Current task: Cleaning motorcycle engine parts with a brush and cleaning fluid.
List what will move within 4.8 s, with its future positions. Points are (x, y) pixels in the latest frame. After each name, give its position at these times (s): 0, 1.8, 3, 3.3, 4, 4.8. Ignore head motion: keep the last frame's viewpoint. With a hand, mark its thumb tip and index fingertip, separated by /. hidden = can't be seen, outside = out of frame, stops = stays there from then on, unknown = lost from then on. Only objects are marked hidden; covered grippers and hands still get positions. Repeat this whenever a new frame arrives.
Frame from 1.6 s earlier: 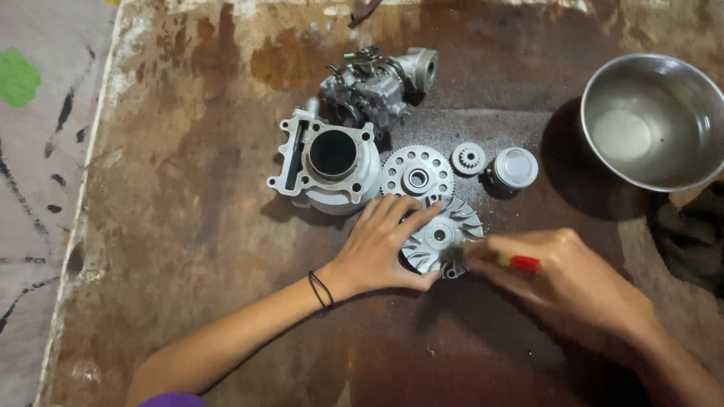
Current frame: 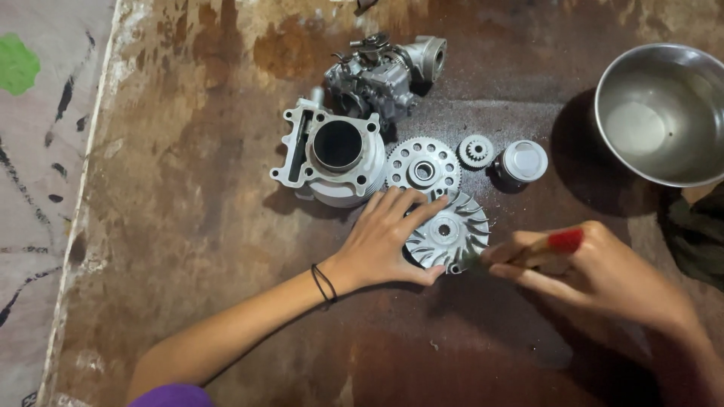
wooden brush with red tip: (523, 251) (695, 120) (505, 203) (504, 222) (516, 221) (532, 228)
right hand: (521, 275)/(500, 253) (654, 202)/(646, 170) (486, 222)/(486, 205) (490, 241)/(482, 226) (501, 240)/(501, 224) (511, 243)/(504, 231)

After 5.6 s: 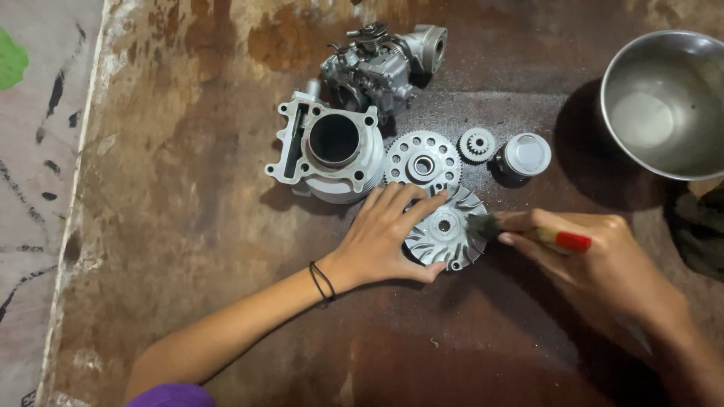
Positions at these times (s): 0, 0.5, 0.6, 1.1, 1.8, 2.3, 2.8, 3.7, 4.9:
wooden brush with red tip: (527, 233) (508, 248) (518, 240) (529, 232) (520, 289) (519, 273) (518, 268) (516, 291) (513, 268)
left hand: (439, 267)/(444, 192) (440, 268)/(443, 192) (440, 269)/(443, 192) (437, 269)/(443, 193) (434, 275)/(446, 193) (440, 274)/(445, 193) (444, 287)/(447, 195) (411, 245)/(447, 193) (436, 282)/(438, 192)
right hand: (509, 251)/(508, 234) (496, 259)/(490, 237) (502, 266)/(495, 246) (492, 245)/(491, 238) (486, 293)/(461, 267) (492, 269)/(471, 244) (483, 272)/(464, 254) (479, 294)/(456, 279) (475, 284)/(472, 246)

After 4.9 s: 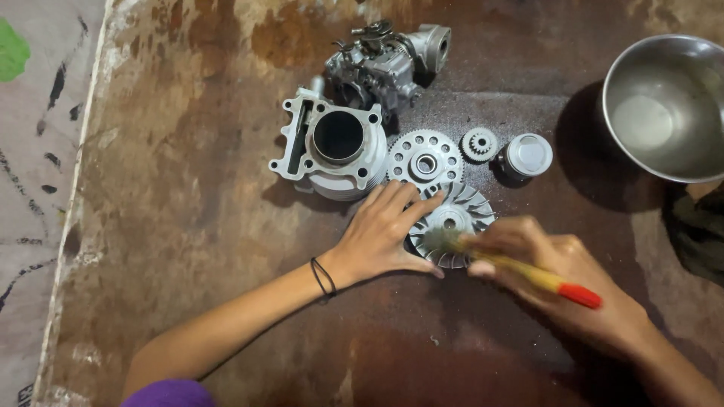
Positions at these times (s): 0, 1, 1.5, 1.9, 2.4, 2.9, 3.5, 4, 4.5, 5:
wooden brush with red tip: (514, 267) (526, 232) (518, 246) (528, 226) (521, 227) (587, 213) (469, 230) (458, 253) (478, 215) (463, 252)
left hand: (436, 281)/(440, 191) (443, 277)/(437, 195) (445, 275)/(437, 194) (447, 269)/(430, 201) (448, 277)/(424, 221) (447, 281)/(420, 228) (447, 284)/(444, 183) stops
right hand: (476, 282)/(472, 245) (508, 253)/(534, 247) (493, 267)/(488, 241) (509, 234)/(505, 217) (499, 242)/(502, 227) (540, 197)/(550, 198) (451, 256)/(468, 247) (461, 255)/(438, 224) (461, 236)/(476, 227) (452, 273)/(435, 248)

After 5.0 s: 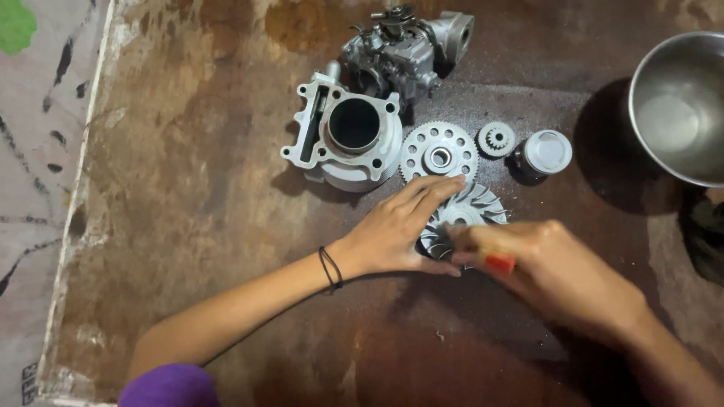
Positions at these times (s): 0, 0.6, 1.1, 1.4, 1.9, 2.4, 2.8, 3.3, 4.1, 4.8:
wooden brush with red tip: (478, 249) (484, 233) (483, 231) (479, 232) (491, 227) (488, 234) (480, 231) (482, 240) (486, 243) (482, 235)
left hand: (457, 278)/(462, 182) (457, 277)/(457, 177) (457, 278)/(458, 177) (453, 276)/(457, 176) (456, 272)/(456, 174) (457, 275)/(456, 173) (458, 271)/(455, 172) (458, 273)/(454, 171) (458, 274)/(455, 171) (458, 273)/(453, 165)
right hand: (466, 271)/(449, 244) (470, 253)/(458, 229) (466, 248)/(465, 224) (462, 249)/(454, 224) (471, 247)/(464, 225) (464, 242)/(457, 214) (463, 249)/(466, 231) (461, 255)/(459, 232) (462, 249)/(453, 217) (458, 245)/(449, 216)

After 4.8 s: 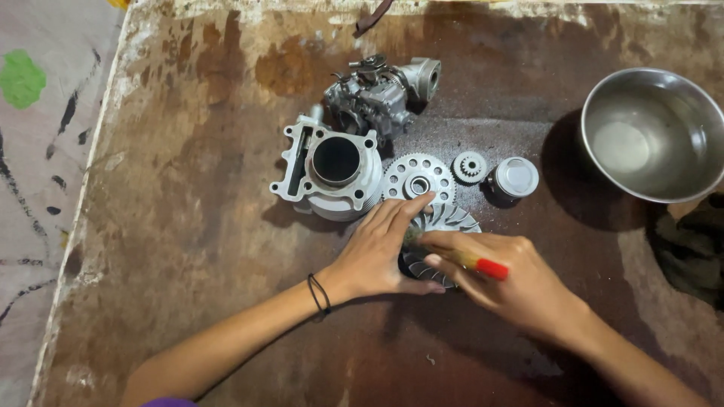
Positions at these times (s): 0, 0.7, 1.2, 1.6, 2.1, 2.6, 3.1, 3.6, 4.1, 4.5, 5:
wooden brush with red tip: (456, 256) (463, 238) (444, 240) (448, 244) (446, 234) (466, 227) (469, 236) (469, 229) (470, 228) (455, 248) (467, 225)
left hand: (441, 294)/(428, 192) (439, 293)/(427, 193) (441, 290)/(430, 189) (438, 289)/(428, 190) (435, 291)/(428, 192) (433, 282)/(431, 192) (442, 289)/(461, 185) stops
right hand: (435, 266)/(426, 239) (442, 253)/(430, 233) (433, 258)/(428, 238) (442, 258)/(433, 233) (441, 257)/(442, 240) (450, 240)/(443, 224) (454, 248)/(446, 227) (457, 243)/(452, 219) (456, 250)/(444, 240) (457, 254)/(443, 228) (456, 248)/(445, 227)

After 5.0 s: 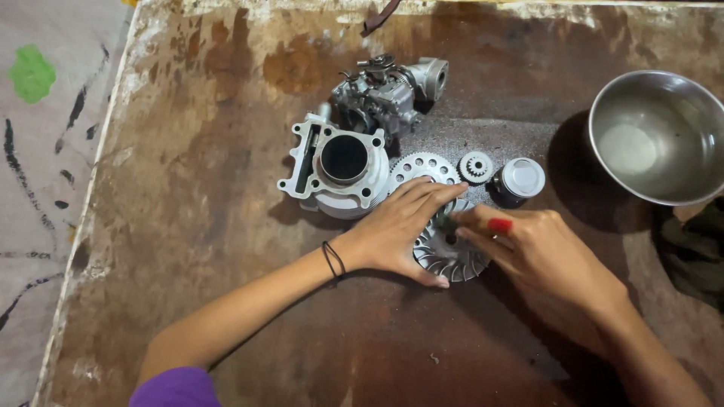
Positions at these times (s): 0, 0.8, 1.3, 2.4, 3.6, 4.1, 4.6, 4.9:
wooden brush with red tip: (473, 224) (481, 225) (478, 241) (501, 206) (471, 247) (468, 251) (490, 238) (476, 247)
left hand: (445, 290)/(463, 184) (449, 285)/(451, 181) (448, 284)/(450, 187) (446, 289)/(447, 186) (445, 288)/(455, 190) (447, 287)/(455, 185) stops
right hand: (462, 247)/(451, 226) (470, 248)/(461, 235) (471, 261)/(451, 241) (483, 221)/(476, 198) (467, 267)/(453, 250) (459, 276)/(440, 260) (472, 247)/(463, 235) (459, 256)/(459, 238)

